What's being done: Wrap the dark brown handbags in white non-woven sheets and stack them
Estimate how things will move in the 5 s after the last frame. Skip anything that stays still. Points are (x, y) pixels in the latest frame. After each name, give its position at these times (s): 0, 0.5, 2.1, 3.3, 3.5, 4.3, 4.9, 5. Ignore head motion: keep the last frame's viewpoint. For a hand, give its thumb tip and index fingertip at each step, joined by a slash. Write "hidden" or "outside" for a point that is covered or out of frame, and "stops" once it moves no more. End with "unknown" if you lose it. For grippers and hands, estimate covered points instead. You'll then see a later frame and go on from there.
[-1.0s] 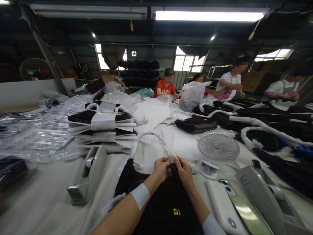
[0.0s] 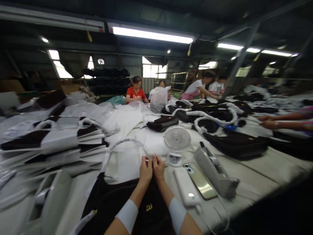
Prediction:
piece of clear tape: hidden hidden (199, 170) (144, 158) (147, 157) (148, 156) hidden hidden
left hand: (151, 158)/(149, 160) (149, 160)/(147, 161) (147, 157)/(147, 159) (145, 159)/(142, 156) (145, 160)/(145, 157) (146, 155)/(149, 159) stops
right hand: (152, 155)/(149, 153) (231, 170)/(237, 179) (190, 172)/(193, 171) (148, 155)/(152, 160) (148, 156)/(151, 160) (147, 155)/(152, 158) stops

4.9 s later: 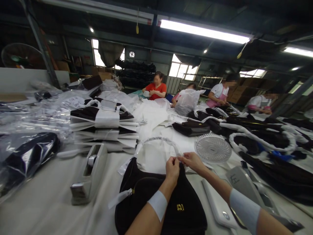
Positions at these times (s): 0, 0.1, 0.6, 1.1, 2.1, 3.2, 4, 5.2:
dark brown handbag with gold logo: (159, 201) (160, 201) (161, 198) (163, 201) (160, 199) (162, 204) (157, 207) (155, 204)
piece of clear tape: hidden hidden hidden hidden hidden (288, 210) outside (188, 163)
left hand: (179, 157)/(179, 161) (180, 158)/(180, 161) (177, 158)/(177, 160) (169, 155)/(171, 159) (176, 158)/(174, 158) (183, 166)/(182, 165) (186, 167)/(188, 167) (187, 167)/(190, 164)
right hand: (178, 156)/(183, 163) (179, 157)/(184, 163) (181, 159)/(189, 158) (177, 148)/(178, 156) (177, 152)/(172, 157) (291, 212)/(300, 221) outside (187, 162)/(189, 164)

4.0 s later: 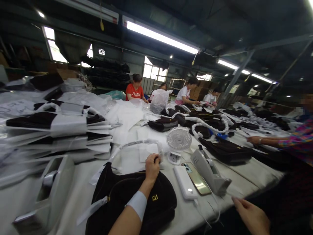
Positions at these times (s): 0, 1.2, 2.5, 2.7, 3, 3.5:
dark brown handbag with gold logo: (132, 201) (131, 199) (139, 186) (141, 188) (137, 189) (137, 181)
piece of clear tape: (230, 195) (160, 153) hidden hidden hidden hidden
left hand: (159, 157)/(160, 157) (160, 157)/(162, 154) (132, 152)/(131, 145) (107, 194)/(98, 174) (111, 209)/(93, 197) (112, 220)/(98, 202)
right hand: (226, 190)/(226, 194) (159, 153)/(161, 154) (142, 139)/(144, 141) (151, 141)/(152, 139) (165, 183)/(164, 187) (165, 186)/(161, 176)

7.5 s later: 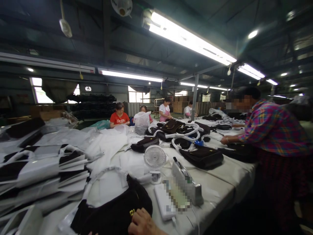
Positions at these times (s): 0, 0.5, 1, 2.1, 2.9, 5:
dark brown handbag with gold logo: (112, 214) (117, 210) (114, 217) (112, 220) (112, 215) (141, 188)
right hand: (128, 230)/(133, 228) (126, 223)/(133, 224) (134, 225)/(130, 227) (136, 224)/(130, 229) (142, 214)/(143, 202) (109, 153)/(109, 153)

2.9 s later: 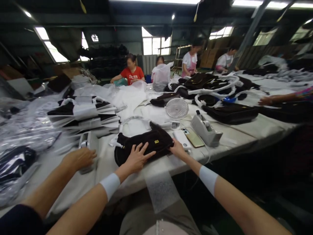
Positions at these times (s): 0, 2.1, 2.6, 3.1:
dark brown handbag with gold logo: (144, 145) (165, 133) (165, 133) (145, 148)
white non-woven sheet: hidden (137, 97) (141, 123) (141, 125)
right hand: (168, 146)/(168, 140) (135, 105)/(135, 105) (145, 122)/(146, 119) (164, 153)/(159, 145)

